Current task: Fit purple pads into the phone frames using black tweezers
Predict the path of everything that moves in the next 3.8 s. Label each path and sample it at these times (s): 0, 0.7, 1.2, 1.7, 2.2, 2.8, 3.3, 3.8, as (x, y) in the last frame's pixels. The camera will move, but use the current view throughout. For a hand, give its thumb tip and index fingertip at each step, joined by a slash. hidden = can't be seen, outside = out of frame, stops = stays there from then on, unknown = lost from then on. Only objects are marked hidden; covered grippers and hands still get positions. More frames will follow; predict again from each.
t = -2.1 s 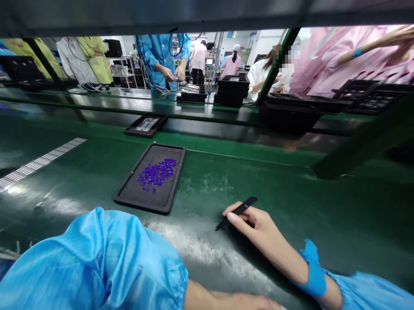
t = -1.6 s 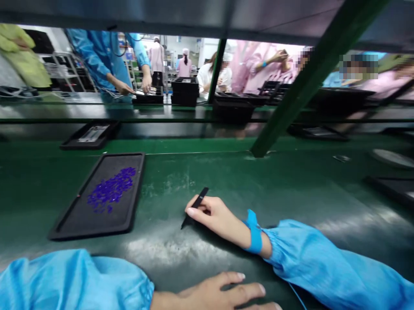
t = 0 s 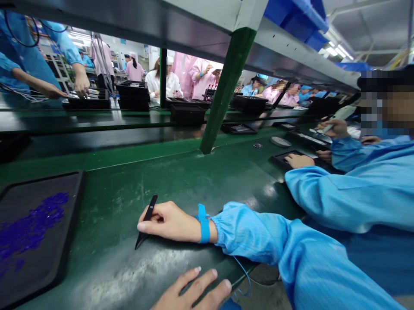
left hand: (223, 304)/(226, 287) (222, 306)/(227, 289) outside/(227, 287) outside/(228, 290) stops

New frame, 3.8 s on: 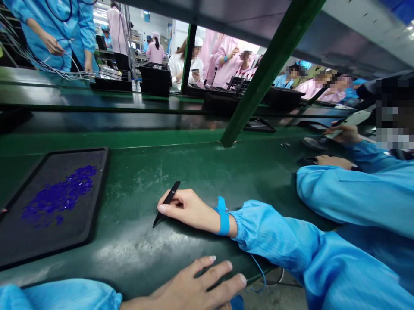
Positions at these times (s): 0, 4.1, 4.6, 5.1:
black tweezers: (166, 203) hidden (172, 186) (167, 197)

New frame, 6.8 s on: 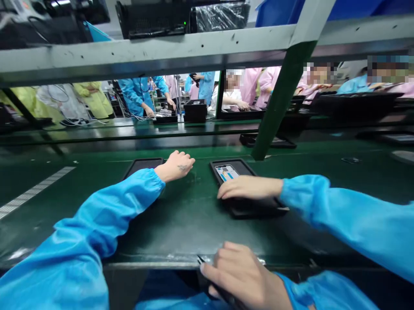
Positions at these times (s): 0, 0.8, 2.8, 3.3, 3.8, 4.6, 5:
black tweezers: (219, 284) (238, 167) hidden hidden (211, 168) (206, 168) (202, 174)
silver phone frame with blue strips: (229, 177) (208, 190) (177, 195) stops
black phone-frame tray: (246, 189) (217, 198) (194, 209) stops
left hand: (193, 165)/(191, 164) (201, 233)/(201, 221) (135, 184)/(134, 186) (131, 184)/(133, 186) (138, 185)/(135, 189) (184, 181)/(185, 183) (183, 182)/(184, 181)
right hand: (211, 285)/(199, 270) (223, 167)/(218, 166) unknown

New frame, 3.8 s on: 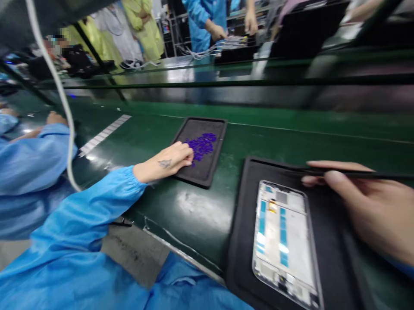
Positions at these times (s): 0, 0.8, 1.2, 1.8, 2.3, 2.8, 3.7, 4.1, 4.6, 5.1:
black tweezers: (359, 175) (380, 185) (345, 191) (338, 189) (336, 188) (337, 182) (319, 176) (327, 180) (326, 183) (329, 185)
silver phone frame with blue strips: (285, 239) (285, 239) (285, 239) (285, 239) (285, 239) (285, 239) (288, 243) (307, 246) stops
small purple pad: hidden (277, 189) (273, 185) (270, 184) (269, 184) (266, 186) (270, 186) stops
left hand: (192, 161)/(188, 164) (276, 185)/(275, 185) (272, 185)/(273, 181) (273, 184)/(272, 181) (271, 183)/(271, 181) (266, 180)/(271, 168) (277, 301)/(293, 271) (307, 303)/(296, 259) (296, 292)/(299, 263) (301, 302)/(297, 262)
right hand: (321, 170)/(307, 166) (333, 176)/(323, 169) (305, 184)/(296, 180) (301, 184)/(294, 180) (299, 183)/(294, 178) (310, 175)/(302, 176) (295, 173)/(292, 176) (299, 177)/(295, 183) (298, 181)/(293, 187) (298, 185)/(292, 184)

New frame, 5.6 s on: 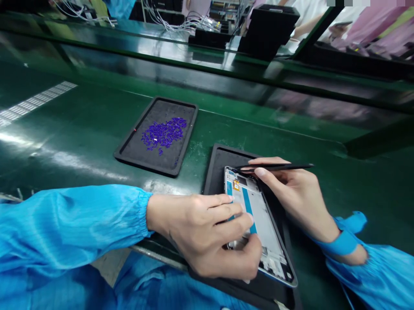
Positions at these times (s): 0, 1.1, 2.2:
silver phone frame with blue strips: (257, 222) (257, 221) (241, 214)
left hand: (251, 277)/(251, 237) (255, 277)/(251, 235) (240, 273)/(247, 247)

